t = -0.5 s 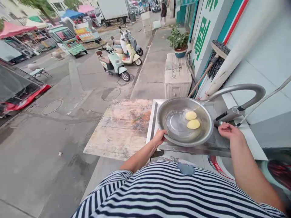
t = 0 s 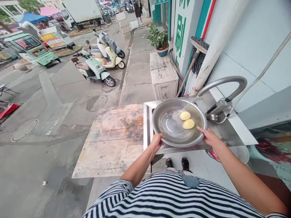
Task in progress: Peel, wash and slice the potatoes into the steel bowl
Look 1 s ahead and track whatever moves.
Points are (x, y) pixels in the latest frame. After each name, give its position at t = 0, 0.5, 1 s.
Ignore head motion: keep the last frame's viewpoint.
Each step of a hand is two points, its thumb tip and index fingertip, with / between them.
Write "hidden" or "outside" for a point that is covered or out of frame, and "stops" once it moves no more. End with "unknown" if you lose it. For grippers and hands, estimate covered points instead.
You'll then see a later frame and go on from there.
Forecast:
peeled potato: (185, 116) (180, 113) (180, 114)
right hand: (198, 124)/(197, 124) (209, 114)/(210, 115) unknown

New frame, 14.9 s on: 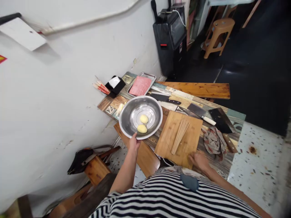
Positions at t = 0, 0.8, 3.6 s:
peeled potato: (144, 119) (145, 119) (153, 112)
dark cleaver with wooden handle: (221, 121) (221, 121) (211, 122)
bunch of bamboo skewers: (180, 137) (194, 143) (200, 148)
left hand: (138, 132)/(136, 130) (150, 147)/(150, 145) (154, 109)/(152, 108)
right hand: (185, 150)/(184, 146) (187, 150)/(184, 145) (212, 137)/(215, 147)

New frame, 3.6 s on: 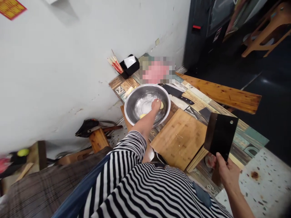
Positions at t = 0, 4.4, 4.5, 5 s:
peeled potato: (160, 105) (184, 138) (184, 137) (181, 137)
dark cleaver with wooden handle: (221, 136) (191, 136) (190, 136) (183, 145)
left hand: (162, 102)/(160, 101) (179, 140)/(185, 139) (179, 139)/(184, 138) (173, 143)/(175, 144)
right hand: (216, 153)/(216, 163) (197, 151)/(197, 145) (198, 154)/(196, 146) (204, 168)/(194, 156)

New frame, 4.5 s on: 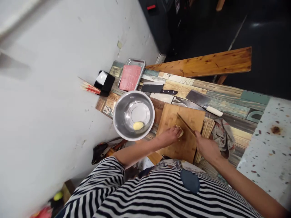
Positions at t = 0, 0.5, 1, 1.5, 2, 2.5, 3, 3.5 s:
dark cleaver with wooden handle: (187, 125) (183, 137) (183, 135) (184, 134) (182, 132) (183, 135) stops
left hand: (175, 135)/(181, 131) (172, 140)/(175, 139) (173, 140)/(175, 140) (173, 139)/(175, 139) (174, 140)/(177, 136) (173, 140)/(175, 139) (173, 139)/(175, 137) (172, 140)/(174, 140)
right hand: (199, 142)/(195, 134) (207, 156)/(194, 146) (212, 152)/(197, 143) (213, 150)/(197, 141) (206, 147)/(193, 140) (211, 151)/(197, 142) (209, 149)/(195, 142) (213, 152)/(197, 143)

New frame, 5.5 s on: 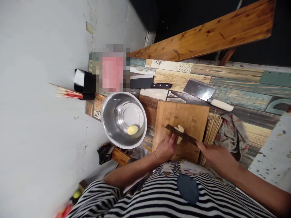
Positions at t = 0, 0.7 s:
dark cleaver with wooden handle: (181, 134) (185, 140)
right hand: (213, 152)/(197, 145) (222, 161)/(203, 152)

